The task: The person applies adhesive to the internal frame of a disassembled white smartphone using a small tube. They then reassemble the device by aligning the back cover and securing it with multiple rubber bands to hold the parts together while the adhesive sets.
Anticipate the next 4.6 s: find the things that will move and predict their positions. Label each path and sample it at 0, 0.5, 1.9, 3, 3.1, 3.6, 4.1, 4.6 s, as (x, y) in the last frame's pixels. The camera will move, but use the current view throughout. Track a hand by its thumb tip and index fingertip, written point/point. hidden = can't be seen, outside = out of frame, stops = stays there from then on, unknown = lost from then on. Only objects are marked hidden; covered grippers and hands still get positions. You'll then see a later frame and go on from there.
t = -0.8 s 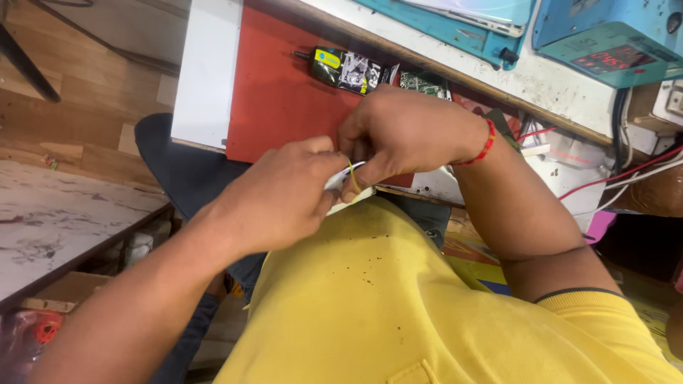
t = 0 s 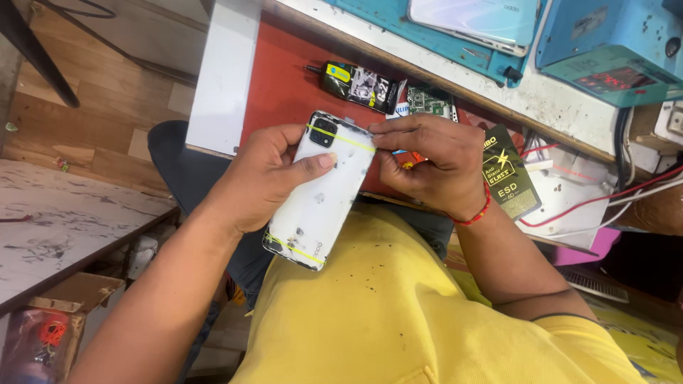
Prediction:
white smartphone: (319, 192) (336, 217) (322, 110) (243, 127) (259, 134) (322, 126) (371, 205) (333, 128)
neon yellow-green rubber band: (341, 138) (378, 184) (330, 182) (255, 210) (265, 210) (293, 205) (310, 204) (327, 204)
orange rubber band: hidden hidden hidden (410, 136) (409, 142) (398, 209) (385, 205) (330, 133)
left hand: (330, 160)/(340, 149) (362, 199)/(357, 192) (325, 147)/(324, 127) (250, 164)/(258, 124) (260, 165)/(266, 126) (299, 144)/(307, 120) (355, 216)/(365, 199) (320, 149)/(335, 127)
right hand: (380, 149)/(380, 140) (344, 139)/(350, 165) (420, 151)/(427, 147) (613, 124)/(516, 120) outside/(599, 75) (599, 314)/(555, 247) (400, 228)/(398, 190) (376, 180)/(398, 135)

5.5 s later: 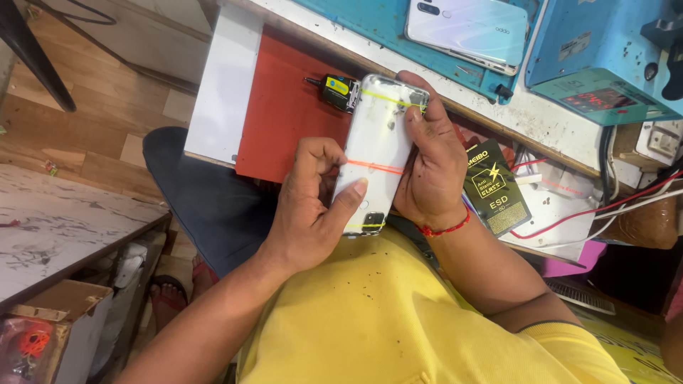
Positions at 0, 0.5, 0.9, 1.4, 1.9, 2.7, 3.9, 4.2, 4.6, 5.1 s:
white smartphone: (377, 155) (336, 170) (341, 175) (303, 154) (310, 158) (362, 191) (366, 199) (316, 188) (313, 144) (280, 114)
neon yellow-green rubber band: (368, 226) (348, 239) (345, 243) (333, 231) (338, 231) (368, 251) (367, 266) (315, 263) (312, 216) (329, 170)
orange rubber band: (375, 166) (349, 178) (356, 182) (321, 170) (327, 171) (377, 199) (379, 211) (330, 205) (326, 153) (292, 107)
dark yellow rubber band: (405, 177) (405, 177) (405, 177) (405, 177) (405, 172) hidden hidden (397, 159) (368, 94) (304, 121)
left hand: (360, 183)/(339, 159) (338, 166)/(339, 131) (338, 167)/(342, 135) (305, 153)/(298, 122) (311, 160)/(303, 125) (367, 182)/(372, 169) (364, 190)/(378, 172) (314, 182)/(320, 147) (314, 134)/(311, 108) (267, 93)/(263, 75)
right hand: (414, 113)/(403, 76) (386, 188)/(377, 99) (381, 180)/(372, 116) (460, 158)/(457, 147) (411, 185)/(417, 174) (401, 164)/(405, 143) (403, 147)/(389, 143) (452, 178)/(441, 177) (409, 152)/(392, 120) (356, 177)/(359, 172)

